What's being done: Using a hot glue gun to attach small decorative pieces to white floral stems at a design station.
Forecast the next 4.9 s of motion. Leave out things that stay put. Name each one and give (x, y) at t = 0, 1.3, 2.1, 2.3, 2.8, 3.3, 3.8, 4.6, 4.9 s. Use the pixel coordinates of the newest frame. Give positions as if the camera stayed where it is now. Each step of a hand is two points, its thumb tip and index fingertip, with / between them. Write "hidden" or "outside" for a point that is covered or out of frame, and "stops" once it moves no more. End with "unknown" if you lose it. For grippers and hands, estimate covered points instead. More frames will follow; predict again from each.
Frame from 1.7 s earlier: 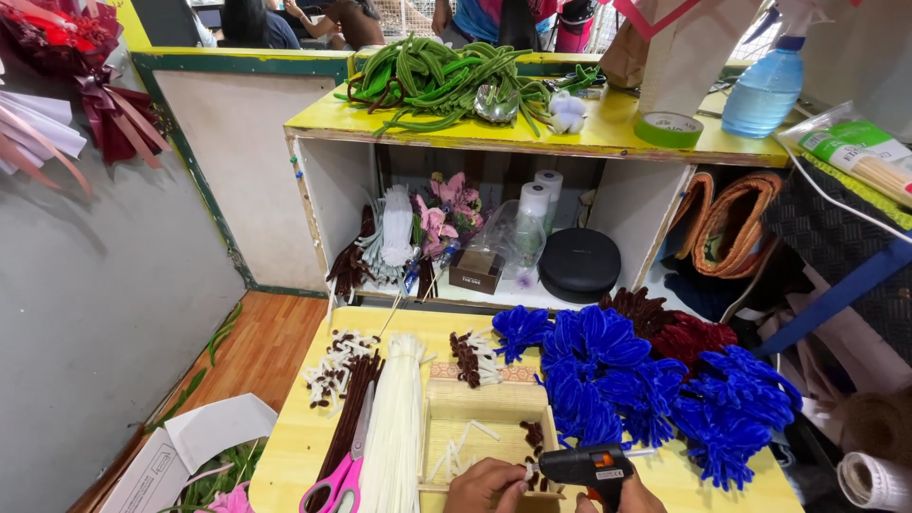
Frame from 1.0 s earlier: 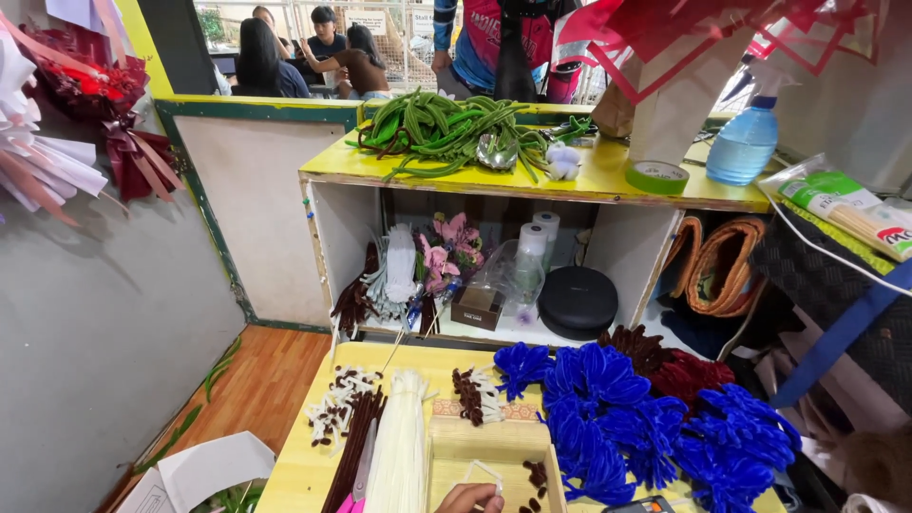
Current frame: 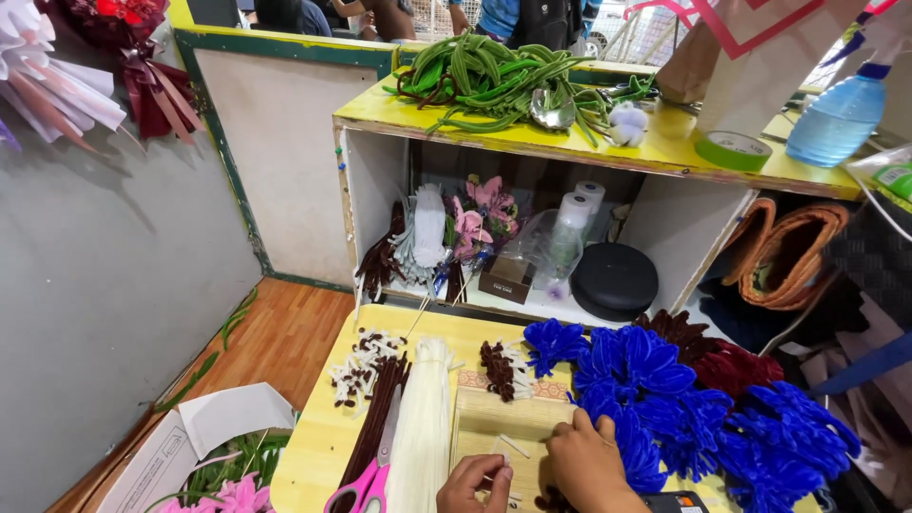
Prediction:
short white floral stem: (506, 463) (527, 482) (533, 486) (534, 486) (514, 476) (509, 446) (517, 349) hidden hidden
small brown chenille tip: hidden (534, 479) (541, 485) (540, 485) (521, 463) (505, 430) hidden hidden hidden
left hand: (507, 467)/(508, 461) (525, 483)/(530, 474) (525, 485)/(538, 483) (522, 488)/(536, 484) (517, 476)/(522, 464) (515, 460)/(517, 442) (522, 442)/(502, 418) (489, 378)/(505, 387) (490, 390)/(501, 395)
right hand: (566, 458)/(560, 461) (545, 475)/(552, 439) (541, 484)/(544, 446) (541, 483)/(541, 444) (533, 492)/(514, 467) (513, 447)/(513, 452) (525, 351)/(524, 353) (547, 381)/(539, 397) (552, 388)/(541, 385)

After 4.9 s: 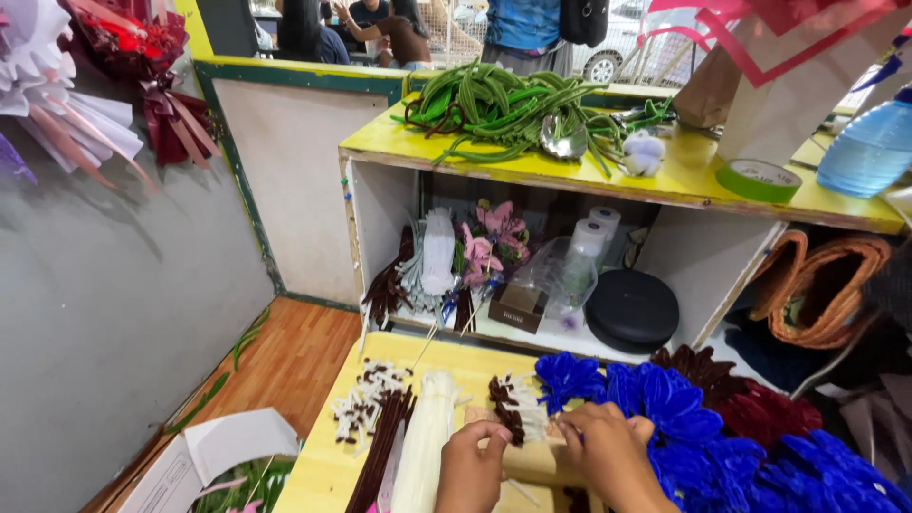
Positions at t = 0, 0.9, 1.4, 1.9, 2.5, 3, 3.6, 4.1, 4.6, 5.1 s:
left hand: (501, 434)/(513, 439) (495, 369)/(507, 377) (399, 312)/(412, 346) (443, 442)/(398, 362) (513, 507)/(518, 484) outside outside outside outside outside
right hand: (568, 430)/(557, 426) (519, 420)/(510, 396) (527, 411)/(528, 380) (545, 496)/(549, 510) outside outside outside outside outside outside

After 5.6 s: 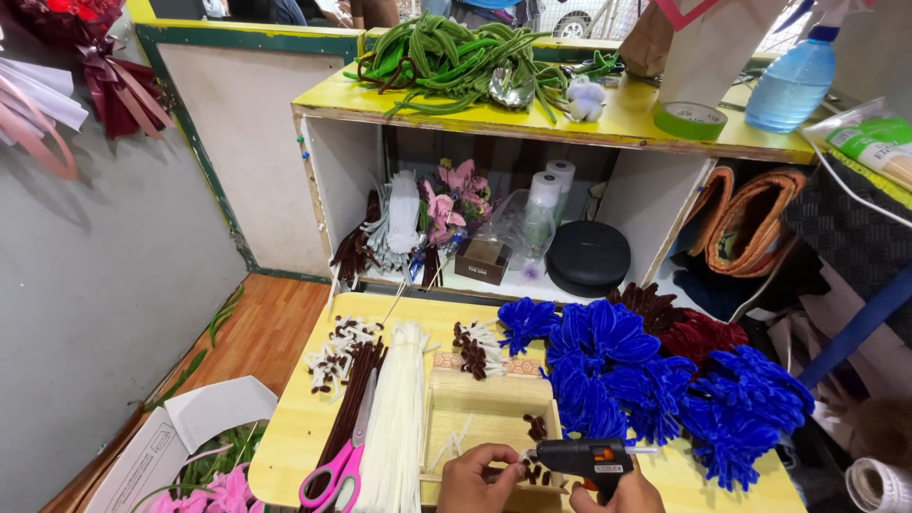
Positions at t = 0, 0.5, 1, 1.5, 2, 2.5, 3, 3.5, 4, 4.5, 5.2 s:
black hot glue gun: (589, 460) (589, 459) (644, 474) stops
short white floral stem: (523, 457) (527, 460) (513, 454) (476, 430) (476, 431) (490, 438) (508, 443) (509, 450) (503, 453) (481, 442) (500, 361)
small brown chenille tip: hidden hidden hidden hidden hidden (512, 438) (515, 440) (515, 445) (511, 445) (482, 431) hidden
left hand: (520, 468)/(520, 462) (524, 472)/(525, 466) (513, 463)/(513, 455) (476, 446)/(477, 436) (473, 443)/(475, 437) (487, 449)/(492, 437) (498, 458)/(504, 444) (501, 460)/(510, 448) (500, 458)/(506, 448) (490, 444)/(487, 438) (480, 436)/(471, 419)
right hand: (580, 492)/(592, 460) (579, 490)/(593, 462) (631, 501)/(668, 483) (537, 411)/(530, 408) (527, 453)/(535, 455) (517, 437)/(513, 436) (515, 442)/(513, 442) (516, 442)/(517, 449) (530, 423)/(527, 418) (540, 472)/(524, 459) (506, 367)/(504, 360)

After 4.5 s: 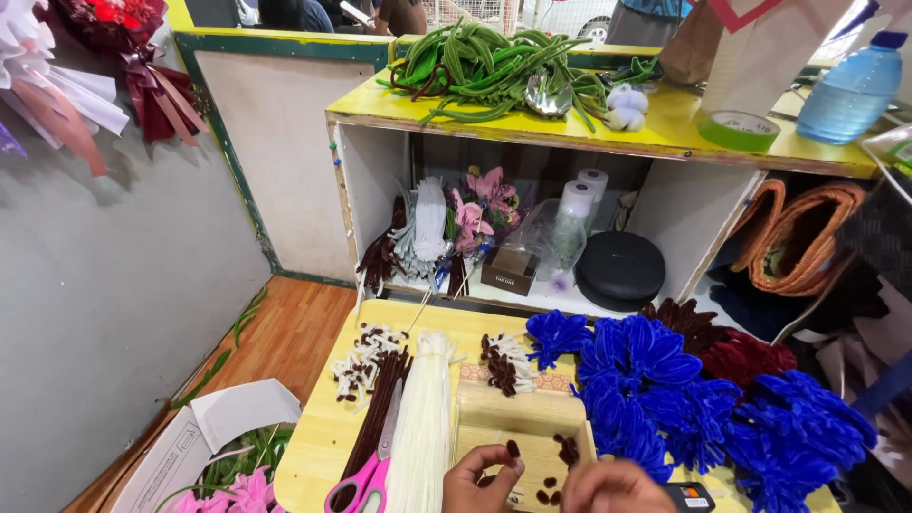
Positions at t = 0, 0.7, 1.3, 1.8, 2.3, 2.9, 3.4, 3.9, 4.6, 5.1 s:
black hot glue gun: (688, 497) (688, 497) (688, 497) (688, 497) (688, 497) (688, 497) (681, 509) (662, 505) stops
short white floral stem: (512, 460) (532, 376) hidden hidden hidden hidden hidden hidden hidden hidden
short white floral stem: hidden hidden hidden hidden hidden (544, 480) (544, 473) (567, 496) (581, 504) (581, 504)
left hand: (521, 463)/(518, 456) (510, 454)/(501, 435) (461, 444)/(457, 433) (463, 446)/(461, 438) (509, 474)/(510, 461) (552, 489)/(547, 483) (545, 486)/(544, 470) (564, 504)/(568, 489) (575, 512)/(579, 501) outside/(582, 505)
right hand: (578, 499)/(560, 483) (539, 383)/(536, 375) (535, 345)/(524, 333) (497, 458)/(503, 453) (532, 481)/(530, 487) (550, 502)/(552, 492) outside outside/(653, 499) outside/(666, 506) outside/(669, 507)

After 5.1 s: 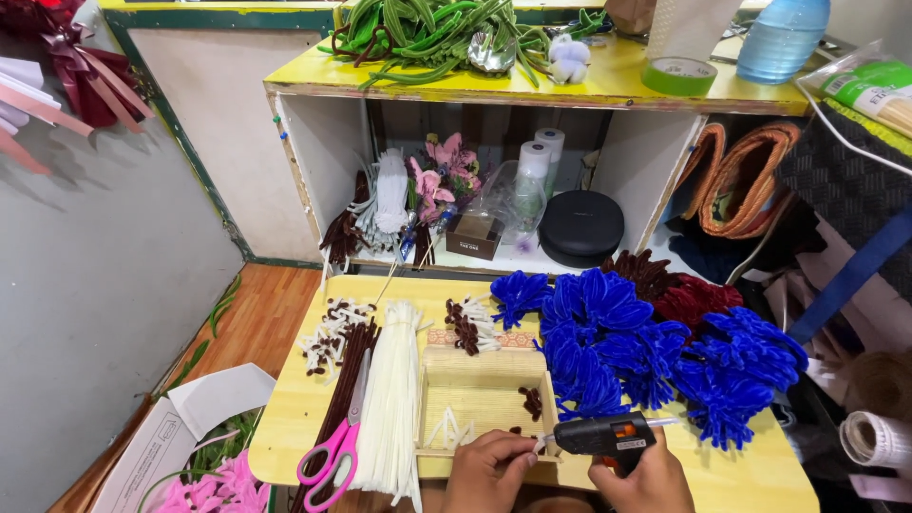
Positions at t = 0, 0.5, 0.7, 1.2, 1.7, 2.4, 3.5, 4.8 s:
black hot glue gun: (607, 437) (624, 433) (629, 438) (617, 431) stops
short white floral stem: (539, 445) (500, 419) (470, 400) (468, 399) (464, 398) (479, 403) (481, 410) (480, 316)
left hand: (534, 455)/(539, 445) (501, 433)/(504, 417) (475, 413)/(474, 400) (467, 410)/(468, 399) (464, 412)/(463, 394) (476, 418)/(477, 398) (478, 418)/(482, 405) (501, 446)/(511, 426)
right hand: (598, 468)/(624, 440) (608, 458)/(651, 437) (621, 465)/(666, 430) (516, 422)/(521, 433) (498, 407)/(489, 406) (494, 407)/(489, 403) (496, 410)/(499, 372) (482, 311)/(481, 308)

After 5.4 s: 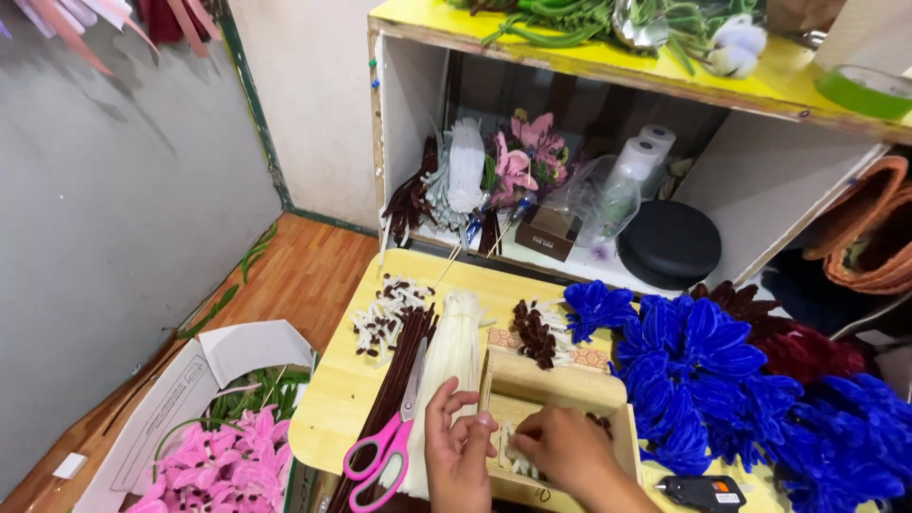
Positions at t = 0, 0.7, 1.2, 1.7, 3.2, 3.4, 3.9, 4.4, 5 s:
short white floral stem: hidden (539, 459) (556, 426) (591, 435) (623, 490) (627, 492) (592, 446) (564, 418) (556, 425)
left hand: (486, 416)/(455, 380) (512, 435)/(522, 420) (559, 433)/(546, 401) (588, 455)/(587, 441) (611, 500)/(623, 493) (615, 502)/(626, 495) (592, 465)/(597, 450) (557, 431)/(562, 419) (549, 436)/(553, 427)
right hand: (516, 440)/(525, 453) (530, 434)/(536, 445) (558, 431)/(557, 447) outside/(726, 496) outside/(721, 492) outside/(723, 491) outside/(749, 492) (604, 463)/(602, 462) (572, 447)/(579, 453)

